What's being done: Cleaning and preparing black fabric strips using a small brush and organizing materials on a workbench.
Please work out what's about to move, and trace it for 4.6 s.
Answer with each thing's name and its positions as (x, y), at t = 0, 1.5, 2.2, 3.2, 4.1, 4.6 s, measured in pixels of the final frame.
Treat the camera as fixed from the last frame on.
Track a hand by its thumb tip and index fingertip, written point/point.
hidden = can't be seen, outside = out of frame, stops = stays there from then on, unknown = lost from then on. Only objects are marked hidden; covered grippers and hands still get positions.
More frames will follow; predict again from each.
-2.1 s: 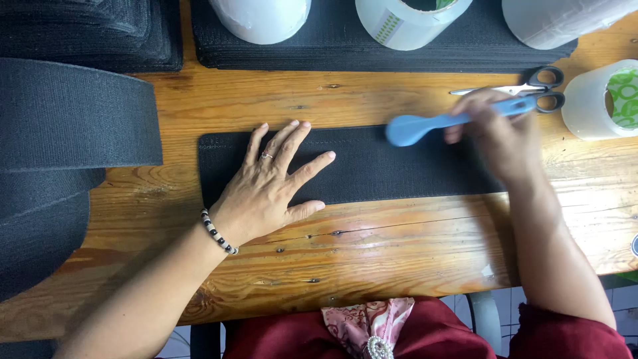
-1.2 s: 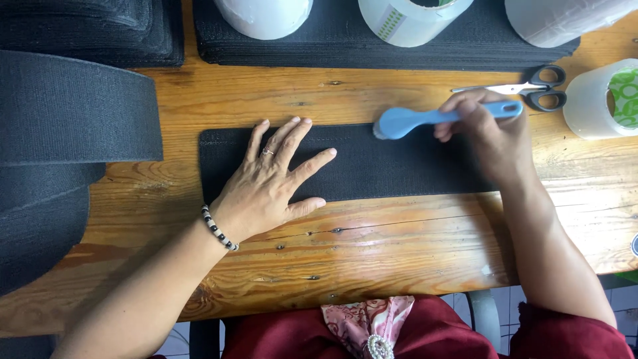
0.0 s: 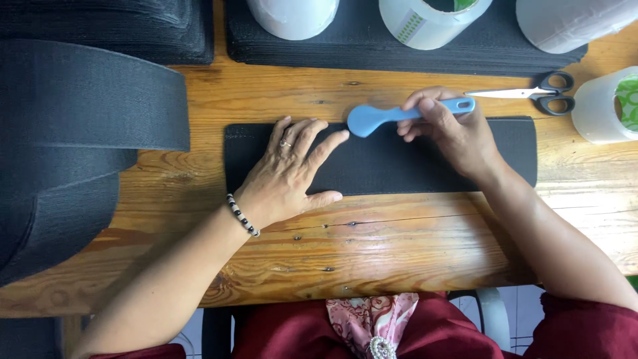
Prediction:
small blue brush: (409, 113) (374, 139) (387, 125) (334, 119) (287, 131) (387, 158)
left hand: (342, 195)/(345, 134) (289, 211)/(295, 134) (271, 196)/(281, 142) (275, 205)/(259, 117) (273, 212)/(253, 108) (272, 207)/(263, 120)
right hand: (424, 101)/(408, 108) (382, 123)/(368, 140) (400, 107)/(383, 123) (341, 112)/(328, 119) (290, 130)/(276, 128) (385, 143)/(374, 163)

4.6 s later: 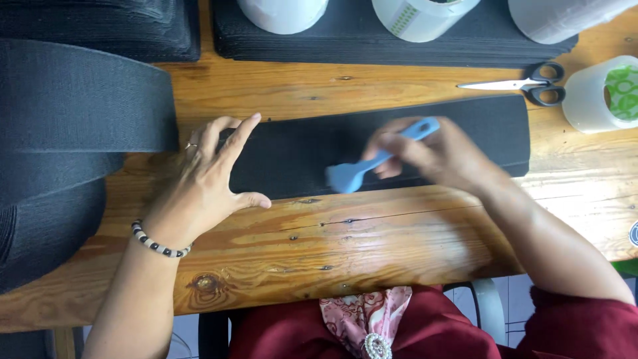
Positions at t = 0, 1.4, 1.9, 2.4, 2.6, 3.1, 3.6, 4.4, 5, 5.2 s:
small blue brush: (383, 155) (566, 126) (609, 129) (551, 175) (545, 175) (549, 168) (544, 105) (553, 85) (562, 92) (504, 117)
black fabric strip: (371, 150) (390, 152) (405, 165) (359, 159) (359, 152) (396, 142) (413, 135) stops
left hand: (267, 207)/(254, 119) (250, 167)/(247, 116) (215, 151)/(224, 149) (220, 223)/(220, 176) (322, 241)/(327, 161) (358, 188)/(370, 122) (391, 190)/(411, 134) (387, 179)/(405, 131) stops
right hand: (381, 139)/(370, 159) (487, 152)/(492, 102) (524, 136)/(542, 119) (498, 181)/(482, 163) (489, 180)/(476, 160) (475, 179)/(472, 148) (579, 76)/(547, 99) (588, 55)/(558, 79) (600, 56)/(560, 90) (525, 96)/(496, 115)

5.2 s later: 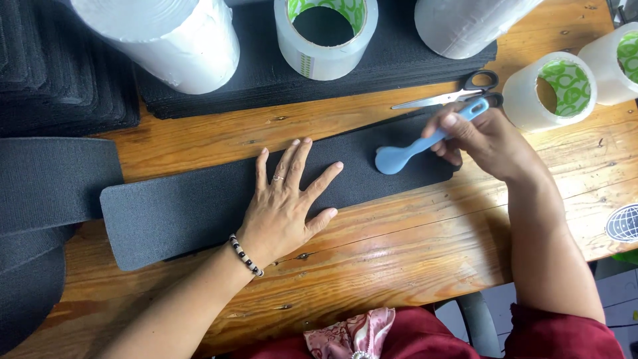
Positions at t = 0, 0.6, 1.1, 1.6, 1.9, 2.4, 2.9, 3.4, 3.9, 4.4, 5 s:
small blue brush: (432, 138) (469, 142) (464, 115) (471, 103) (439, 112) (401, 126) (393, 130) (372, 155) (415, 169) (373, 183) (336, 190)
left hand: (335, 210)/(341, 163) (334, 210)/(340, 163) (339, 209)/(339, 161) (330, 212)/(336, 158) (334, 212)/(330, 161) (327, 213)/(326, 158) (330, 216)/(323, 164) (269, 232)/(265, 177) (261, 234)/(251, 174) (240, 245)/(220, 174) (217, 253)/(190, 170)
right hand: (445, 117)/(426, 136) (474, 114)/(465, 141) (486, 87)/(463, 110) (493, 79)/(469, 97) (459, 95)/(437, 107) (419, 117)/(399, 121) (411, 115)/(395, 121) (387, 142)/(371, 152) (429, 149)/(418, 165) (383, 167)/(371, 180) (346, 176)/(335, 186)

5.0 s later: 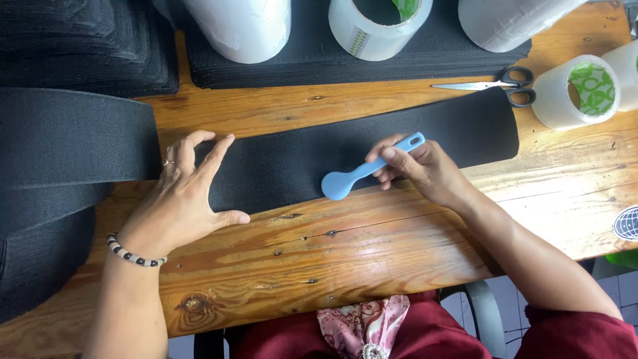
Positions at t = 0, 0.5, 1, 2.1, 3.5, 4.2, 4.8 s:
small blue brush: (373, 166) (368, 154) (367, 138) (405, 107) (273, 170) (228, 116) (408, 125)
black fabric strip: (351, 158) (345, 158) (346, 157) (341, 156) (338, 154) (336, 153) (346, 155)
left hand: (246, 223)/(229, 137) (223, 197)/(195, 124) (205, 172)/(194, 150) (192, 164)/(193, 167) (192, 161)/(192, 166) (172, 153)/(188, 169) (194, 163)/(195, 169)
right hand: (385, 152)/(370, 162) (381, 140)/(365, 147) (383, 125)/(365, 133) (424, 88)/(407, 98) (275, 157)/(265, 166) (236, 106)/(223, 108) (421, 109)/(404, 120)

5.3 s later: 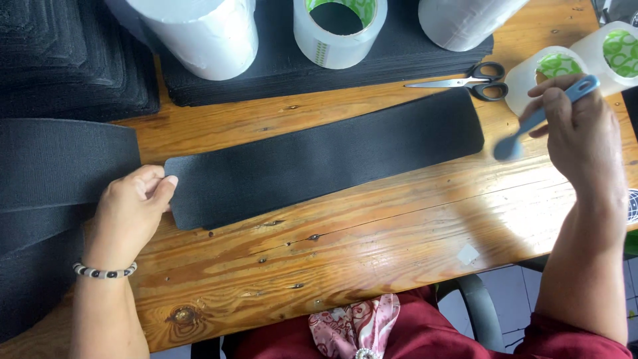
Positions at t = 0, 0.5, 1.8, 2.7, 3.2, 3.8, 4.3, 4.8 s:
small blue brush: (544, 114) hidden hidden hidden hidden (521, 146) stops
black fabric strip: (328, 158) (328, 156) (322, 144) (320, 150) (336, 148) (325, 147) stops
left hand: (172, 181)/(162, 199) (172, 189)/(165, 165) (148, 171)/(142, 177) (206, 191)/(144, 132) (268, 209)/(266, 145) (278, 201)/(266, 158) (275, 207)/(258, 148) (276, 208)/(261, 152)
right hand: (553, 88)/(533, 95) (487, 124)/(478, 88) (485, 110)/(502, 123) (476, 115)/(477, 107) (467, 113)/(465, 103) (449, 111)/(448, 89) (313, 156)/(307, 151) (322, 161)/(325, 162)

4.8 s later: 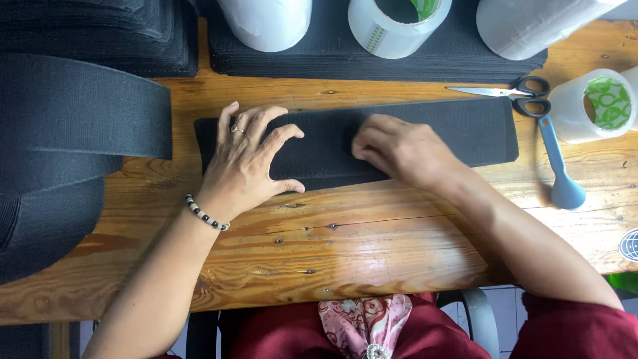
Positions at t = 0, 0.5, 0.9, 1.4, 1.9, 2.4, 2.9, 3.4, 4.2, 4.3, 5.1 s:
black fabric strip: (361, 142) (361, 142) (361, 142) (356, 143) (346, 157) (339, 157) (352, 145) (354, 136) (379, 132) (381, 131) (346, 151)
left hand: (302, 193)/(299, 133) (301, 196)/(302, 126) (303, 195)/(302, 125) (299, 180)/(293, 114) (292, 160)/(294, 137) (292, 160)/(292, 138) (278, 159)/(275, 141) (264, 142)/(277, 127) (281, 161)/(271, 140) (278, 156)/(272, 139) (276, 164)/(274, 154)
right hand: (359, 151)/(360, 153) (418, 329)/(444, 312) (416, 239)/(407, 181) (408, 170)/(426, 95) (405, 145)/(409, 119) (403, 156)/(407, 120) (453, 132)/(447, 121) (462, 153)/(470, 101) (485, 143)/(509, 83) (478, 153)/(511, 72) (470, 149)/(480, 115)

